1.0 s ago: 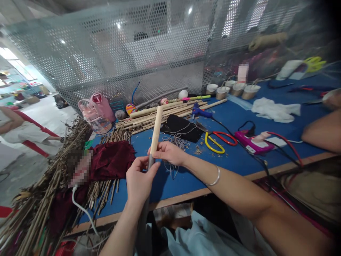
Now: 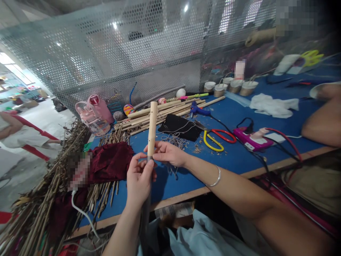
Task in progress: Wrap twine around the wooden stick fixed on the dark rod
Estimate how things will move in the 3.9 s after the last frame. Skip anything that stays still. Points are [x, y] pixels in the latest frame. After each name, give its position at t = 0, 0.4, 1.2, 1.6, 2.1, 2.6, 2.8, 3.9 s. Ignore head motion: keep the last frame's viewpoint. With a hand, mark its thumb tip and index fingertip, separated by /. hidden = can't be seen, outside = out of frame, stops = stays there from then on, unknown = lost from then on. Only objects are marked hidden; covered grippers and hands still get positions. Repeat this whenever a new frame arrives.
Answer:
wooden stick with dark grey wrapped section: [150, 160] [151, 162] [151, 164] [151, 166] [150, 167] [149, 168] [151, 169] [145, 171]
left hand: [152, 160]/[147, 157] [158, 165]/[147, 157] [157, 165]/[149, 158] [151, 164]/[153, 167] [155, 169]/[147, 163] [155, 171]/[148, 164] [155, 168]/[152, 166] [152, 170]/[145, 164]
right hand: [153, 157]/[146, 152] [151, 159]/[149, 154] [152, 162]/[150, 158] [152, 163]/[150, 160] [151, 164]/[150, 158] [149, 166]/[147, 159] [150, 164]/[149, 161] [148, 167]/[144, 160]

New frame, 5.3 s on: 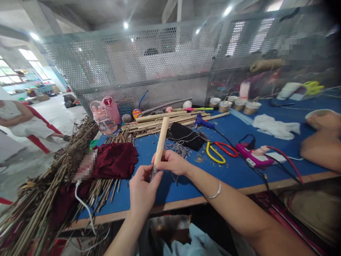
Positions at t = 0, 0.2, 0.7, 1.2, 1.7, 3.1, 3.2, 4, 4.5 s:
left hand: [162, 171]/[154, 169] [156, 166]/[156, 172] [159, 176]/[154, 167] [157, 173]/[154, 168] [160, 176]/[157, 172] [156, 176]/[151, 170] [155, 174]/[149, 168] [157, 173]/[150, 169] [159, 176]/[150, 166]

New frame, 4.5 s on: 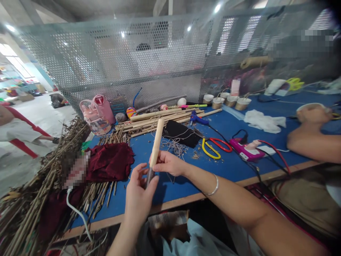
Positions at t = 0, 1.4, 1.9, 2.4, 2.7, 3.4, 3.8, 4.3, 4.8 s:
left hand: [157, 176]/[147, 166] [154, 173]/[149, 167] [154, 172]/[148, 168] [152, 175]/[152, 173] [155, 175]/[150, 171] [156, 177]/[152, 171] [154, 175]/[153, 171] [152, 175]/[147, 168] [150, 175]/[149, 168]

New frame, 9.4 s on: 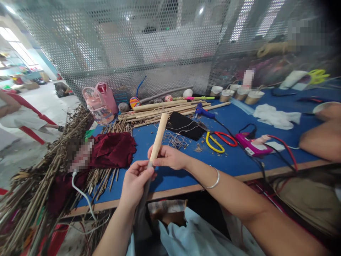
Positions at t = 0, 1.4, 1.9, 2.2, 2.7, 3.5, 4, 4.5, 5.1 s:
left hand: [154, 168]/[150, 164] [156, 168]/[150, 163] [153, 164]/[152, 164] [154, 166]/[146, 164] [150, 161]/[154, 172] [153, 171]/[151, 169] [157, 167]/[148, 159] [158, 168]/[149, 162] [155, 166]/[148, 159]

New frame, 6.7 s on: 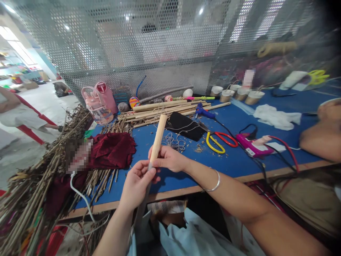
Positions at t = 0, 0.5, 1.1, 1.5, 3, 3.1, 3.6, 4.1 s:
wooden stick with dark grey wrapped section: [151, 166] [96, 183] [124, 176] [140, 167] [153, 157] [153, 158] [152, 158] [148, 160]
loose grey twine: [175, 143] [201, 167] [186, 187] [186, 187] [192, 151] [191, 152] [186, 156] [177, 155]
left hand: [156, 167]/[154, 165] [94, 173]/[105, 173] [125, 165]/[131, 168] [146, 155]/[149, 156] [160, 161]/[149, 154] [159, 163]/[149, 157] [158, 165]/[149, 155] [154, 161]/[146, 158]
right hand: [151, 165]/[151, 159] [216, 181]/[222, 184] [200, 180]/[189, 161] [150, 170]/[141, 140] [155, 153]/[150, 150] [155, 154]/[150, 150] [156, 155]/[151, 153] [151, 158]/[149, 156]

